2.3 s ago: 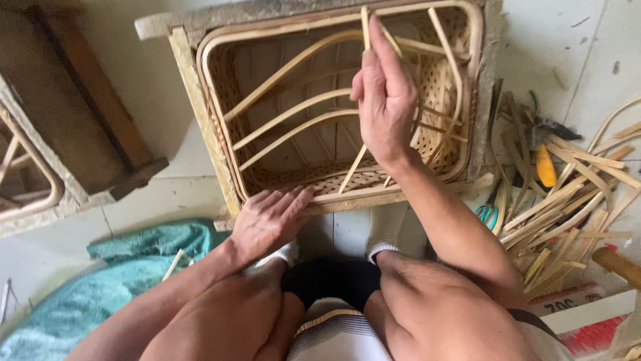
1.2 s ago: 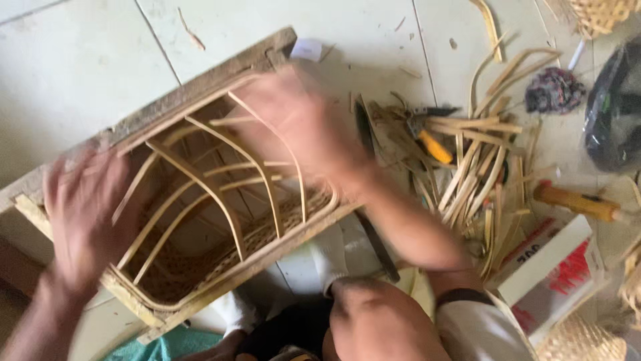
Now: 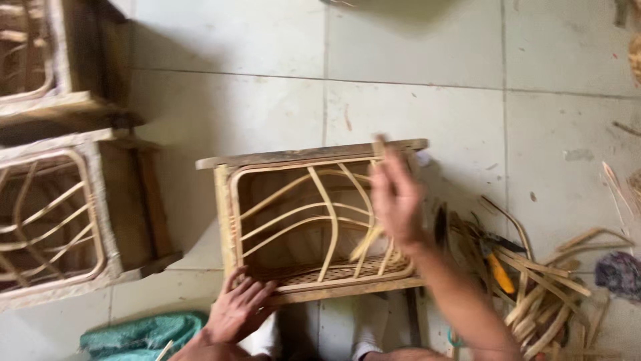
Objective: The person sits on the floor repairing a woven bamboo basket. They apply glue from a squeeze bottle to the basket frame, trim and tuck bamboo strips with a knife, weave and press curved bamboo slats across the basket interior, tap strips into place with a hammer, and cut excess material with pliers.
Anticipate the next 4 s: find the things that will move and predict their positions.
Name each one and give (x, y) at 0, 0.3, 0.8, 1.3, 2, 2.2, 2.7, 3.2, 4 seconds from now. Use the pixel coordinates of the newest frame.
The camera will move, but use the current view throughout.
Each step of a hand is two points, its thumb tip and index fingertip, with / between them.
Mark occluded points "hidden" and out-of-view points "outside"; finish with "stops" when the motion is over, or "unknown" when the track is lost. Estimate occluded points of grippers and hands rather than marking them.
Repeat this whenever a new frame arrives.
hammer with dark metal head: (413, 316) (413, 316) (413, 316) (413, 316) (413, 316) (413, 316) (413, 316) (458, 339) (466, 316)
curved bamboo slat: (379, 213) (306, 217) (307, 223) (299, 226) (289, 238) (285, 236) (289, 224) stops
left hand: (273, 303)/(274, 282) (268, 309)/(268, 281) (272, 314)/(269, 291) (257, 184)/(259, 160) (250, 185)/(270, 173) (245, 179)/(266, 171) outside/(280, 301) (266, 347)/(284, 299) (236, 298)/(225, 259)
right hand: (383, 167)/(382, 143) (297, 186)/(298, 164) (299, 192)/(301, 171) (284, 195)/(285, 174) (269, 200)/(265, 187) (282, 193)/(278, 185) (423, 321)/(436, 323) outside (456, 328)/(458, 322)

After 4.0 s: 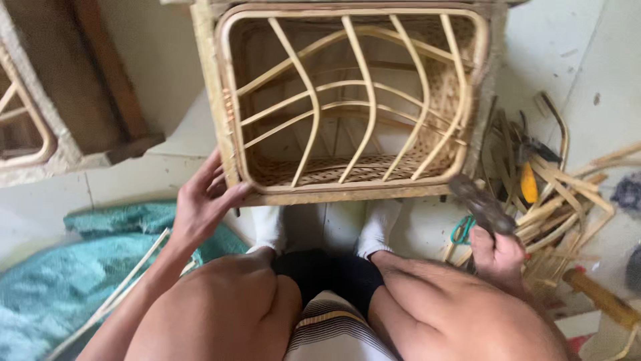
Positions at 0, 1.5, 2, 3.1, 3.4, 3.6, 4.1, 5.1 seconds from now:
hammer with dark metal head: (487, 219) (248, 124) (336, 15) (527, 99) (502, 151) (478, 210) (448, 228) (430, 227)
left hand: (242, 188)/(224, 143) (212, 150)/(231, 144) outside (277, 182)/(289, 153) (282, 248)/(302, 195) (283, 248)/(303, 195) (277, 229)/(299, 189) (255, 211)/(264, 183)
right hand: (471, 228)/(474, 222) (261, 145)/(256, 128) (337, 49)/(334, 53) (525, 114)/(513, 111) (500, 176)/(496, 165) (481, 222)/(481, 207) (435, 275)/(428, 252) (482, 158)/(489, 146)

